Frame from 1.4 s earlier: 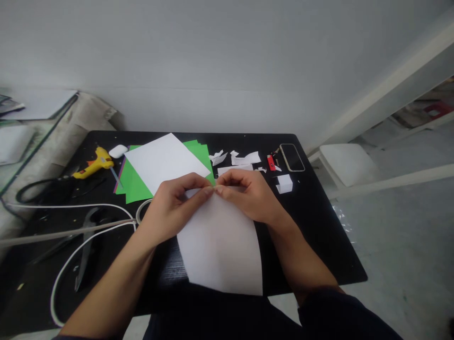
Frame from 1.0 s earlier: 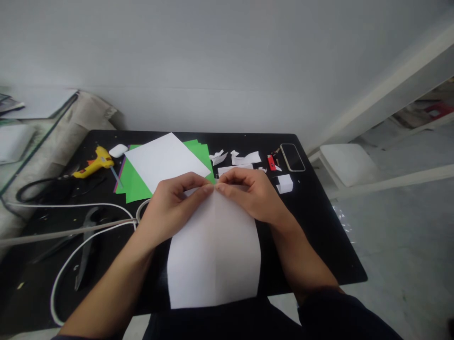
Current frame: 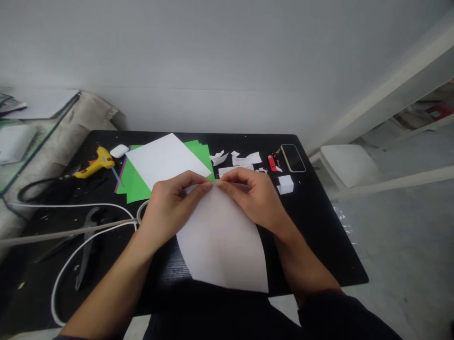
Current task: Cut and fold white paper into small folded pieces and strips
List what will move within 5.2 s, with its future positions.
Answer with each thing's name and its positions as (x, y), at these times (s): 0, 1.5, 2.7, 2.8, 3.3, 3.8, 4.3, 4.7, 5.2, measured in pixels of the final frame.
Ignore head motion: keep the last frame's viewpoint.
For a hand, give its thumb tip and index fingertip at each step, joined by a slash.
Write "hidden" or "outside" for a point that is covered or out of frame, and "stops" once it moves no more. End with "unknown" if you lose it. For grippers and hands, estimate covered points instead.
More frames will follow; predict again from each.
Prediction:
white paper sheet: (222, 236) (212, 189) (216, 228) (218, 234) (211, 206) (216, 219) (208, 208) (214, 190) (211, 225)
left hand: (209, 184)/(209, 188) (180, 163)/(185, 175) (201, 197)/(199, 205) (204, 203)/(202, 212) (203, 173)/(198, 177) (197, 173)/(199, 182) (193, 168)/(193, 174) (185, 159)/(184, 183) (186, 161)/(188, 180)
right hand: (218, 182)/(219, 186) (232, 160)/(238, 182) (224, 194)/(226, 201) (221, 203)/(222, 208) (217, 187)/(220, 192) (216, 178)/(220, 187) (222, 172)/(226, 172) (231, 157)/(233, 171) (229, 158)/(229, 173)

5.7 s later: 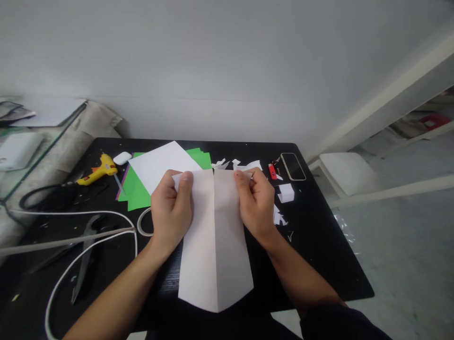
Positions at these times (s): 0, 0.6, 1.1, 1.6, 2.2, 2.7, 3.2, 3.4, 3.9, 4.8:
white paper sheet: (215, 237) (214, 237) (214, 236) (214, 195) (217, 209) (216, 209) (212, 200) (214, 195) (215, 192) (214, 192)
left hand: (187, 173)/(187, 193) (187, 175)/(188, 191) (186, 175)/(185, 188) (189, 169)/(190, 186) (191, 173)/(190, 196) (188, 175)/(188, 197) (183, 165)/(177, 190) (194, 171)/(191, 188) (189, 174)/(186, 199) (189, 176)/(186, 200)
right hand: (236, 170)/(241, 188) (236, 172)/(242, 189) (240, 169)/(240, 182) (231, 172)/(231, 181) (239, 169)/(243, 188) (242, 170)/(248, 190) (227, 173)/(230, 188) (233, 171)/(234, 185) (238, 172)/(236, 180) (238, 173)/(236, 181)

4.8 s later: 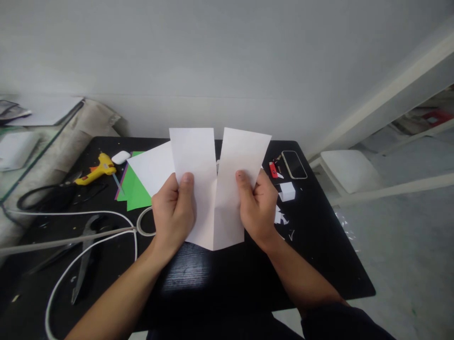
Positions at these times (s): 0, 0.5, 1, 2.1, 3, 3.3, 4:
white paper sheet: (214, 192) (207, 185) (212, 187) (182, 157) (164, 149) (186, 160) (201, 171)
white paper half-sheet: hidden hidden hidden (245, 159) (256, 148) (240, 165) (225, 175)
left hand: (189, 176)/(186, 200) (182, 171)/(181, 193) (191, 171)/(192, 185) (179, 171)/(181, 185) (168, 164)/(173, 176) (183, 167)/(181, 187) (195, 170)/(190, 178)
right hand: (238, 173)/(237, 181) (238, 168)/(238, 182) (233, 175)/(230, 180) (239, 174)/(238, 172) (247, 168)/(246, 169) (245, 169)/(244, 185) (219, 184)/(217, 197)

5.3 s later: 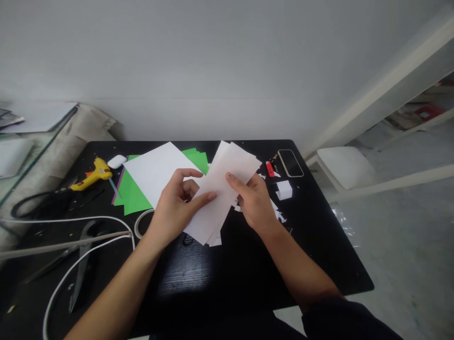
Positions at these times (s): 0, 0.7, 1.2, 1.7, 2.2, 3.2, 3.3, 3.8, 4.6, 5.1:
white paper sheet: (219, 194) (217, 201) (218, 209) (218, 208) (221, 208) (223, 203) (223, 205) (228, 207) (233, 210) (237, 207)
white paper half-sheet: (231, 191) (225, 197) (224, 204) (223, 204) (226, 204) (228, 198) (229, 199) (232, 204) (238, 204) (242, 203)
left hand: (214, 192)/(201, 177) (212, 182)/(234, 206) (211, 182)/(242, 215) (215, 187)/(236, 217) (222, 194)/(235, 219) (231, 211)/(233, 220) (230, 214)/(236, 220) (234, 234)/(239, 228) (243, 227)/(235, 230) (240, 219)/(240, 228)
right hand: (227, 172)/(224, 171) (229, 171)/(220, 175) (234, 167)/(227, 169) (233, 167)/(227, 169) (248, 158)/(230, 169) (243, 163)/(231, 170) (239, 172)/(227, 170) (236, 186)/(229, 173) (252, 154)/(241, 181) (263, 150)/(248, 180)

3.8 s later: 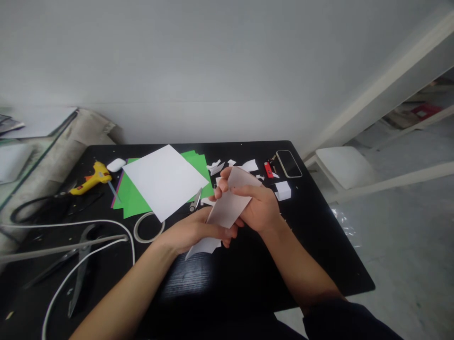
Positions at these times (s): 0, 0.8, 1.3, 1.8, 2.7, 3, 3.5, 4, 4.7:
white paper sheet: (226, 209) (231, 211) (234, 208) stops
white paper half-sheet: (230, 205) (236, 205) (239, 205) stops
left hand: (233, 236)/(237, 229) (242, 229)/(234, 231) (238, 220)/(239, 229) (240, 230)/(236, 230) (239, 226)/(230, 231) (238, 228)/(231, 232) (239, 229)/(229, 232) (239, 228)/(229, 232) (237, 224)/(228, 229)
right hand: (233, 187)/(226, 175) (248, 155)/(238, 182) (258, 152)/(245, 181) (270, 144)/(255, 182) (264, 148)/(256, 185) (270, 144)/(264, 183) (273, 144)/(266, 184) (269, 145)/(262, 186) (273, 147)/(248, 186)

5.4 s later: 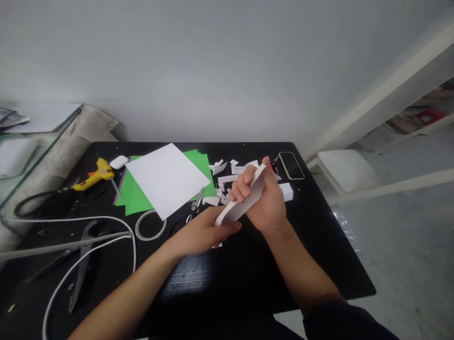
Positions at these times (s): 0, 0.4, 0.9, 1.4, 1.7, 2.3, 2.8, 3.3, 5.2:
white paper sheet: (237, 207) (235, 204) (231, 204) (223, 202) (219, 203) (214, 202) (213, 206) (207, 195) (191, 187)
white paper half-sheet: (242, 202) (240, 197) (236, 196) (230, 190) (228, 191) (224, 191) (225, 193) (273, 162) (229, 207)
left hand: (241, 225)/(228, 233) (241, 222)/(227, 234) (242, 224)/(225, 236) (238, 220)/(223, 230) (235, 217)/(221, 227) (232, 213)/(219, 224) (232, 214)/(227, 220) (216, 207)/(210, 219) (207, 187)/(209, 181)
right hand: (275, 148)/(250, 184) (258, 156)/(239, 174) (247, 161)/(232, 167) (234, 168)/(222, 169) (224, 177)/(219, 168) (219, 182)/(220, 180) (219, 183)/(219, 181) (268, 155)/(266, 147) (223, 206)/(225, 212)

